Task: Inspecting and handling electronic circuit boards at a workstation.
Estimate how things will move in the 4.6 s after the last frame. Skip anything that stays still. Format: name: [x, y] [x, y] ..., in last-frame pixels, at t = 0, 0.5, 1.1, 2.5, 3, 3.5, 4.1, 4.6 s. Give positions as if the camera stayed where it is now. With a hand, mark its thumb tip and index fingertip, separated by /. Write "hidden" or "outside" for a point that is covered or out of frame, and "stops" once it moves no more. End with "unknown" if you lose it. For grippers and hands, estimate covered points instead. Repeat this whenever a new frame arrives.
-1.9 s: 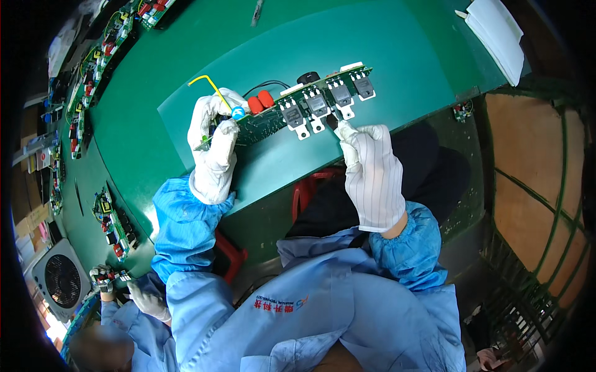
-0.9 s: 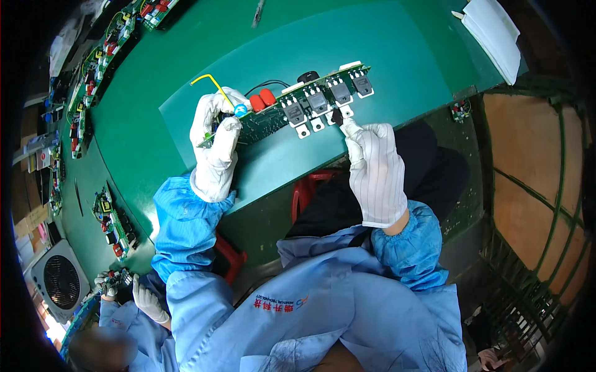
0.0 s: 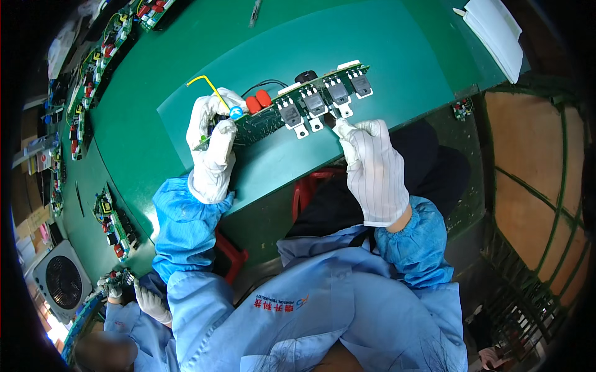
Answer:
green circuit board with yellow wire: [281, 108] [284, 108] [283, 106] [231, 74] [195, 62] [197, 63] [263, 118] [269, 119]
scraper blade with white taped handle: [336, 128] [337, 135] [340, 126] [295, 227] [244, 189] [235, 154] [324, 192] [349, 159]
left hand: [227, 123]/[230, 107] [230, 123]/[231, 107] [230, 120]/[232, 106] [146, 100]/[159, 82] [117, 105]/[122, 91] [119, 106]/[129, 91] [213, 124]/[214, 109] [216, 132]/[216, 116]
right hand: [349, 145]/[346, 131] [347, 147]/[347, 135] [348, 144]/[352, 134] [304, 220]/[281, 194] [257, 189]/[239, 163] [251, 163]/[232, 134] [323, 192]/[309, 177] [342, 165]/[355, 140]

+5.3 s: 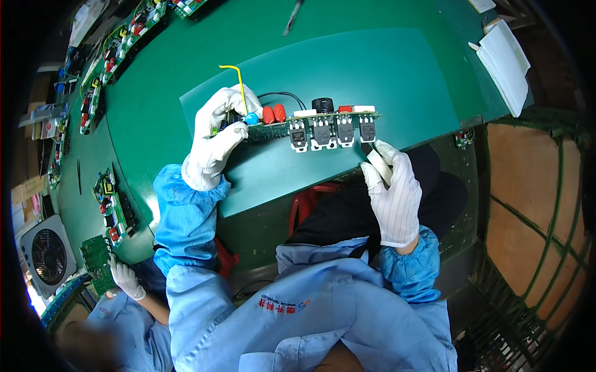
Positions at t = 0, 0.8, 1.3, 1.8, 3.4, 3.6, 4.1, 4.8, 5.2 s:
green circuit board with yellow wire: [293, 126] [295, 116] [297, 97] [344, 80] [359, 116] [360, 114] [362, 109] [333, 112] [332, 113]
scraper blade with white taped handle: [377, 162] [379, 126] [396, 135] [405, 102] [297, 196] [295, 200] [449, 174] [421, 109] [421, 111]
left hand: [245, 131]/[245, 116] [217, 90]/[247, 94] [213, 74]/[232, 79] [251, 91]/[274, 84] [290, 127]/[306, 120] [288, 127]/[304, 117] [285, 115]/[304, 102] [258, 91]/[272, 89] [261, 91]/[272, 91]
right hand: [369, 165]/[382, 146] [364, 125]/[360, 115] [386, 125]/[370, 110] [389, 84]/[394, 38] [311, 183]/[309, 156] [305, 187]/[303, 158] [439, 154]/[428, 131] [409, 103]/[392, 117] [410, 102]/[390, 116]

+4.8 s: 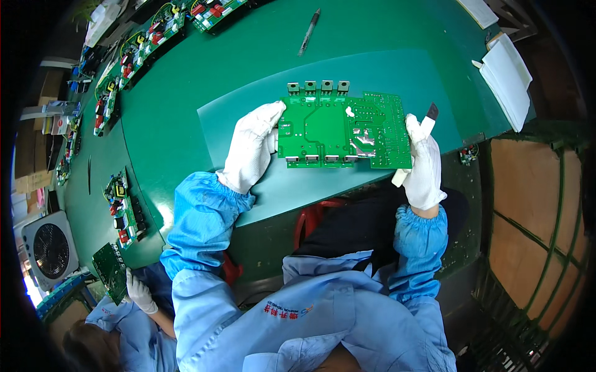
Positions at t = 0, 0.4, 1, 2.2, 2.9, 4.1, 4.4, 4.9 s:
scraper blade with white taped handle: [425, 128] [424, 130] [429, 132] [431, 144] [428, 143] stops
left hand: [274, 109]/[287, 107] [276, 109]/[287, 109] [268, 109]/[281, 115] [266, 113]/[276, 115] [274, 118]/[273, 121] [280, 117]/[284, 119] [278, 117]/[284, 116] [271, 120]/[282, 110]
right hand: [414, 123]/[397, 136] [414, 122]/[396, 134] [411, 127]/[398, 128] [414, 134]/[399, 130] [406, 134]/[398, 131] stops

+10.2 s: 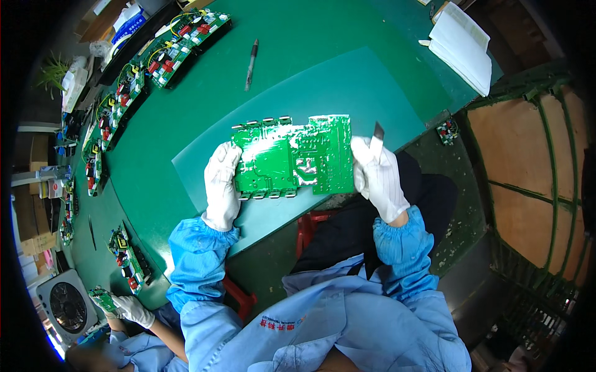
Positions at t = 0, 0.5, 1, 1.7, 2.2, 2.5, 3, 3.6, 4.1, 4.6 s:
green circuit board with yellow wire: [292, 157] [287, 167] [288, 169] [288, 170] [289, 169] [289, 168] [289, 167] [275, 156] [355, 138] [436, 171]
scraper blade with white taped handle: [375, 147] [379, 155] [375, 166] [374, 166] [384, 153] [395, 147] [341, 180] [278, 176] [392, 143] [471, 212]
left hand: [231, 153]/[240, 147] [228, 153]/[235, 145] [227, 154]/[234, 148] [227, 154]/[234, 146] [229, 154]/[236, 146] [230, 155]/[235, 147] [229, 155]/[237, 147] [169, 195]/[227, 165] [195, 167]/[241, 158] [228, 147]/[263, 143]
right hand: [354, 146]/[348, 151] [368, 159]/[371, 129] [366, 167]/[362, 136] [368, 166]/[361, 136] [374, 148]/[373, 122] [378, 149]/[376, 144] [330, 182]/[328, 172] [272, 196]/[279, 165] [361, 139]/[383, 152] [477, 197]/[468, 185]

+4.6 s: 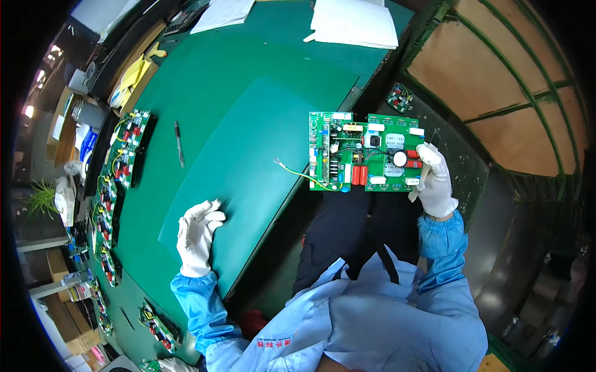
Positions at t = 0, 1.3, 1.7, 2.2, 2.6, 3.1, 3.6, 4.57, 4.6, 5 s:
green circuit board with yellow wire: [365, 153] [437, 134] [421, 115] [418, 109] [420, 110] stops
scraper blade with white taped handle: [424, 172] [425, 178] [409, 148] [406, 136] [409, 137] [410, 142] [406, 145] [399, 163] [398, 164] [427, 151]
left hand: [180, 218]/[206, 204] [258, 197]/[256, 166] [257, 204]/[247, 176] unknown
right hand: [422, 154]/[408, 147] [435, 157]/[431, 154] [421, 138]/[418, 136] [418, 130]/[413, 127] [423, 132]/[417, 127] [421, 132]/[416, 132] [417, 139]/[413, 136] [391, 163]/[391, 156] [391, 164]/[389, 159] [424, 140]/[420, 138]

